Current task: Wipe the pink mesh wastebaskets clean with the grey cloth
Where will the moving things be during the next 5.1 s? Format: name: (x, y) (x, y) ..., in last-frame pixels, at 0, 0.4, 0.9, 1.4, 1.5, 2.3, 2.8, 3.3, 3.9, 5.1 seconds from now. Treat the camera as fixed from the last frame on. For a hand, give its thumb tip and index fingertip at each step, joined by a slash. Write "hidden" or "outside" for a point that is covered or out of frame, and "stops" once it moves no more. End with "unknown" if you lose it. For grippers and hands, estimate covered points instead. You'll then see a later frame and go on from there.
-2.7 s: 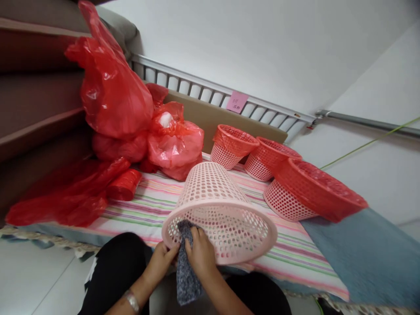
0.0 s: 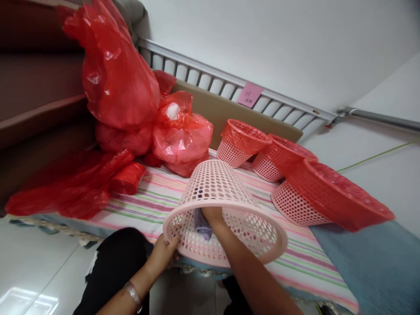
pink mesh wastebasket: (220, 213) (220, 214) (219, 210) (222, 211) (221, 211) (227, 220) (231, 223) (233, 225) (232, 227) (225, 217)
grey cloth: (203, 225) (200, 275) (196, 244) (206, 218) (205, 228) (208, 225) (203, 236) (209, 234) (198, 268) (189, 273)
left hand: (182, 234)/(181, 242) (182, 234)/(180, 243) (188, 236)/(186, 248) (188, 238)/(186, 248) (188, 239)/(186, 250) (183, 237)/(184, 243) (194, 248)/(195, 262) (193, 247)/(193, 261) (192, 246)/(190, 253) (186, 239)/(185, 249)
right hand: (203, 199)/(202, 192) (203, 251)/(201, 240) (199, 219)/(199, 211) (207, 193)/(206, 186) (205, 199)/(205, 191) (209, 196)/(207, 189) (207, 209)/(208, 201) (212, 206)/(209, 201) (203, 239)/(202, 231) (196, 251)/(194, 244)

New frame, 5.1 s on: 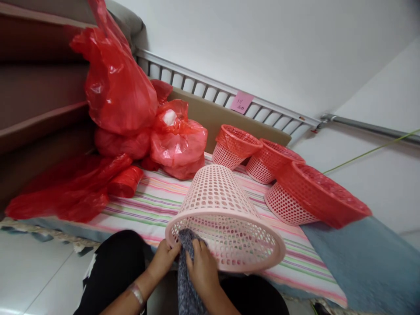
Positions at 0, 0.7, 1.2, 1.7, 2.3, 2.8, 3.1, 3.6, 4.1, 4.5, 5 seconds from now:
pink mesh wastebasket: (220, 218) (219, 220) (220, 220) (221, 217) (222, 225) (224, 222) (221, 221) (222, 226) (220, 230) (226, 230) (239, 258)
grey cloth: (186, 274) (184, 270) (194, 250) (194, 255) (194, 262) (197, 247) (198, 239) (190, 277) (188, 263) (196, 261) (258, 300)
left hand: (184, 240)/(182, 250) (180, 236)/(182, 251) (184, 236)/(184, 249) (184, 234)/(182, 251) (182, 236)/(182, 239) (181, 235)/(185, 233) (181, 235)/(183, 230) (182, 235)/(182, 236) (183, 239)/(181, 239) (189, 247)/(185, 255) (193, 282)/(188, 285)
right hand: (193, 252)/(191, 246) (193, 257)/(187, 240) (200, 223)/(197, 213) unknown

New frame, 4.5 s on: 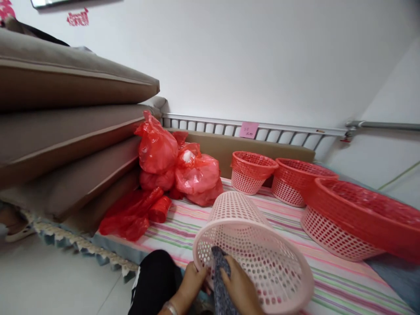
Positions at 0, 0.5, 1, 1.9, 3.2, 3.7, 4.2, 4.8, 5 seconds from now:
pink mesh wastebasket: (245, 250) (249, 264) outside (263, 302) (261, 309) (248, 288) (254, 240) (229, 233) (223, 233)
grey cloth: (222, 283) (268, 302) outside outside (225, 287) (231, 298) (249, 244) (238, 242) (235, 241)
left hand: (212, 263)/(211, 275) (211, 277)/(211, 288) (220, 308)/(215, 304) (201, 298)/(198, 279) (201, 308)/(206, 303) (198, 303)/(200, 286) (230, 254)/(223, 240) unknown
right hand: (226, 268)/(222, 258) (264, 279)/(262, 264) (285, 283)/(278, 264) (214, 294)/(211, 278) (225, 256)/(222, 252) (240, 284)/(233, 257) (291, 280)/(277, 266) (263, 263)/(254, 254) (260, 269)/(252, 258)

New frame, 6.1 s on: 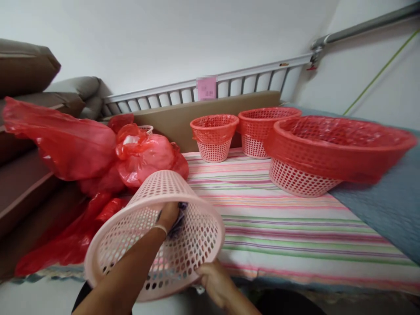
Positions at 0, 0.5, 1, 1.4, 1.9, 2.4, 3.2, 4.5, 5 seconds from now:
pink mesh wastebasket: (159, 233) (169, 226) (175, 220) (166, 228) (166, 224) (164, 222) (157, 225) (158, 236) (161, 228)
grey cloth: (177, 218) (179, 217) (200, 266) (177, 211) (175, 210) (181, 242) (165, 208) (186, 258) (176, 231)
left hand: (184, 204)/(184, 199) (185, 204)/(184, 199) (197, 252)/(206, 237) (178, 201)/(179, 194) (181, 199)/(179, 198) (197, 248)/(197, 228) (176, 201)/(176, 198) (187, 260)/(196, 251) (178, 222)/(184, 212)
right hand: (198, 270)/(191, 246) (217, 223)/(212, 218) (215, 226)/(211, 219) (204, 232)/(196, 227) (206, 225)/(197, 224) (207, 222)/(196, 219) (203, 227)/(196, 222) (201, 232)/(201, 226) (202, 232)/(202, 224)

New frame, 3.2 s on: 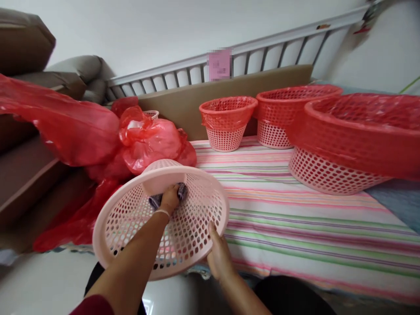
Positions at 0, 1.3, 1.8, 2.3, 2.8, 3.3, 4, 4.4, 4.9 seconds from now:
pink mesh wastebasket: (162, 216) (163, 227) (166, 218) (173, 212) (177, 211) (175, 208) (179, 207) (181, 207) (176, 207)
grey cloth: (171, 198) (193, 249) (183, 221) (180, 198) (194, 229) (175, 203) (187, 216) (196, 242) (192, 220)
left hand: (182, 191)/(182, 188) (193, 252)/(203, 244) (184, 213)/(191, 203) (189, 189)/(188, 186) (198, 234)/(207, 224) (184, 196)/(188, 185) (190, 216)/(198, 205) (196, 250)/(210, 239) unknown
right hand: (211, 222)/(203, 214) (208, 226)/(209, 219) (210, 227)/(210, 217) (209, 223)/(211, 214) (211, 224)/(208, 215) (215, 219)/(215, 211) stops

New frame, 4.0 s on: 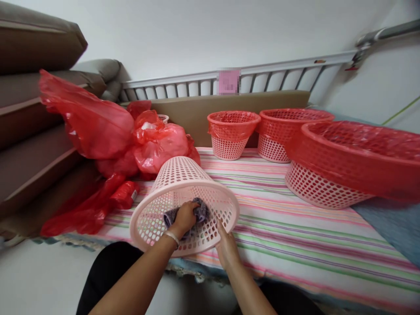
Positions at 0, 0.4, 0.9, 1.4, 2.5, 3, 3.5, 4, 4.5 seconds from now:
grey cloth: (190, 215) (198, 240) (195, 219) (193, 204) (191, 192) (199, 230) (195, 203) (190, 191) (193, 214)
left hand: (192, 216)/(200, 207) (197, 247)/(212, 237) unknown

